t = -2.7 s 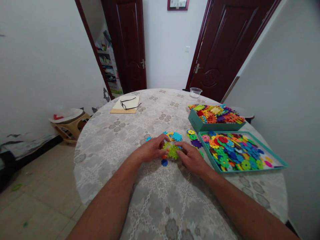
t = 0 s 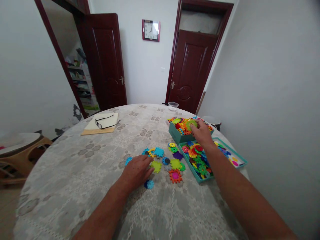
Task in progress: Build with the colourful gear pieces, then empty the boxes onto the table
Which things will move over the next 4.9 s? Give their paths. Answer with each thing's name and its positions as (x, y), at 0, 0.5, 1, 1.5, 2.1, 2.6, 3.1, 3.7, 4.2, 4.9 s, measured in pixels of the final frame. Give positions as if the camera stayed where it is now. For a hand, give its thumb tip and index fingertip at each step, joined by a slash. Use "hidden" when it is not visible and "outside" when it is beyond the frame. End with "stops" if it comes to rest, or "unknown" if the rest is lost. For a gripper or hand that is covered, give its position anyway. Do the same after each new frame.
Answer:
lime green gear: (191, 125) (187, 149) (182, 180) (182, 180) (182, 180) (182, 180) (182, 180) (181, 178) (181, 182) (163, 171)
lime gear with white centre: hidden (190, 129) (188, 138) (189, 139) (189, 140) (185, 122) stops
lime green gear: (175, 164) (175, 164) (175, 164) (175, 164) (175, 164) (175, 164) (175, 164) (181, 173) (182, 179) (165, 168)
left hand: (151, 169)/(153, 163) (150, 168)/(152, 163) (151, 168)/(152, 163) (151, 169)/(153, 165) (151, 169)/(152, 166) (150, 169)/(152, 165) (152, 171)/(153, 168) (155, 180)/(157, 170) (154, 176)/(154, 171) (151, 164)/(152, 167)
right hand: (190, 126)/(191, 122) (190, 130)/(190, 125) (181, 152)/(179, 152) (196, 147)/(193, 145) (192, 143)/(189, 138) (189, 124)/(187, 119) (178, 167)/(173, 159) (180, 182)/(180, 174) (182, 189)/(178, 177) (166, 174)/(166, 173)

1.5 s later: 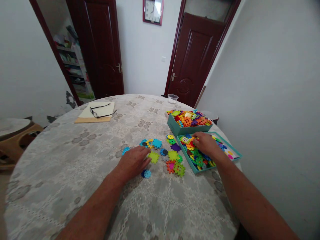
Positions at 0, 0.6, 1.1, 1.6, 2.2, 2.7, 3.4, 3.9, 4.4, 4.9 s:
lime green gear: (179, 170) (179, 170) (179, 170) (179, 170) (178, 168) (178, 172) (161, 161) (157, 161) (153, 160) (158, 165)
lime gear with white centre: (188, 131) (188, 132) (185, 114) stops
lime green gear: (154, 157) (154, 157) (154, 157) (154, 157) (154, 157) (154, 158) (154, 155) (158, 158) (153, 158) (158, 164)
lime green gear: (173, 155) (173, 155) (173, 155) (173, 155) (178, 164) (179, 169) (163, 159) (158, 160) (153, 159) (158, 164)
left hand: (148, 159)/(150, 155) (148, 159)/(150, 156) (148, 159)/(150, 155) (150, 161)/(151, 158) (152, 169)/(154, 160) (151, 165)/(152, 161) (149, 154)/(150, 157) (152, 166)/(156, 160) (148, 162)/(151, 159) (154, 167)/(157, 165)
right hand: (194, 140)/(192, 138) (191, 136)/(188, 130) (189, 117)/(187, 112) (176, 159)/(171, 150) (177, 172)/(177, 164) (178, 178)/(175, 167) (164, 165)/(164, 163) (161, 164)/(158, 155) (173, 171)/(173, 169) (173, 163)/(173, 164)

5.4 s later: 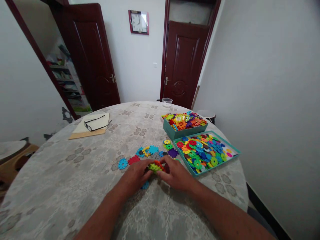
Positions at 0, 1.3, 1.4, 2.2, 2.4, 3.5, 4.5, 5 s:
lime green gear: (154, 167) (196, 111) (196, 109) (189, 113) (189, 115) hidden hidden hidden
lime green gear: (154, 167) (196, 111) (196, 109) (189, 112) (189, 115) hidden hidden hidden
lime green gear: (154, 167) (196, 111) (196, 109) (189, 113) (189, 115) hidden hidden hidden
grey gear: hidden (157, 163) (157, 163) (157, 163) (157, 163) (157, 163) (151, 156) (149, 165)
small blue flower disc: (163, 156) (163, 156) (163, 156) (163, 156) (163, 156) (164, 155) (155, 164) hidden
left hand: (152, 171)/(156, 162) (154, 181)/(158, 171) (154, 181)/(158, 171) (153, 181)/(157, 171) (153, 181)/(157, 172) (150, 170)/(152, 167) (148, 164)/(148, 155) (145, 163)/(144, 165)
right hand: (159, 172)/(159, 167) (199, 110)/(200, 107) (199, 108)/(199, 106) (193, 111)/(193, 110) (194, 112)/(195, 111) (164, 159)/(161, 155) (152, 152)/(153, 155) (148, 155)/(151, 163)

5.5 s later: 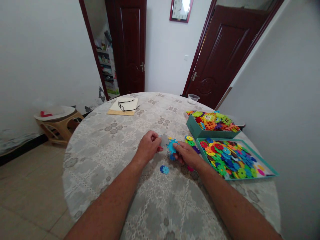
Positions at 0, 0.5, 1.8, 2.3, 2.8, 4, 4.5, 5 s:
grey gear: (163, 141) hidden hidden hidden hidden (173, 155) (173, 155) hidden
light blue gear: (171, 147) (169, 147) (161, 142) (166, 142) (169, 144) hidden hidden hidden
left hand: (161, 139)/(158, 139) (171, 146)/(169, 142) (162, 143)/(162, 136) (171, 147)/(171, 141) unknown
right hand: (173, 144)/(175, 153) (169, 145)/(172, 154) (174, 143)/(175, 141) (171, 144)/(171, 141) (171, 146)/(169, 144) unknown

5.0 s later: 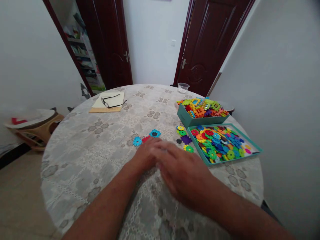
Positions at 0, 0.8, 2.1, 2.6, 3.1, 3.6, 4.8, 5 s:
purple gear: (186, 140) (179, 140) (168, 142) (166, 143) (167, 141) (172, 137) (164, 145) (163, 144)
lime green gear: (182, 133) (182, 133) (162, 138) (161, 138) (161, 139) (163, 141) stops
small green flower disc: (182, 133) hidden hidden hidden hidden hidden (166, 136) (166, 136)
left hand: (163, 153)/(167, 148) (158, 148)/(163, 142) (161, 143)/(163, 144) (160, 145)/(159, 149) (161, 144)/(160, 148) (161, 141)/(156, 149) (161, 134)/(163, 137) (166, 145)/(165, 137)
right hand: (164, 164)/(152, 154) (179, 143)/(181, 133) (169, 149)/(165, 137) (166, 148)/(164, 140) (169, 148)/(167, 138) (176, 142)/(173, 128) (165, 145)/(162, 141) (164, 145)/(160, 141)

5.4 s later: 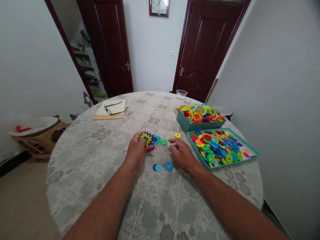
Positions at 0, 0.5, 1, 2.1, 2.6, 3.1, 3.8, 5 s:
lime green gear: (146, 139) (141, 137) (141, 137) (158, 151) hidden hidden hidden hidden
light blue ring gear: (155, 139) (156, 139) (162, 144) (161, 148) (162, 149) (190, 123) (202, 106) hidden
left hand: (148, 140)/(147, 132) (143, 138)/(140, 130) (143, 139)/(141, 130) (163, 150)/(164, 141) (165, 153)/(166, 138) (161, 141)/(158, 135) (156, 140)/(155, 135) (141, 138)/(142, 134)
right hand: (172, 146)/(168, 142) (159, 142)/(156, 133) (162, 150)/(159, 142) (164, 158)/(161, 143) (164, 153)/(162, 147) (192, 125)/(191, 121) (206, 104)/(206, 106) unknown

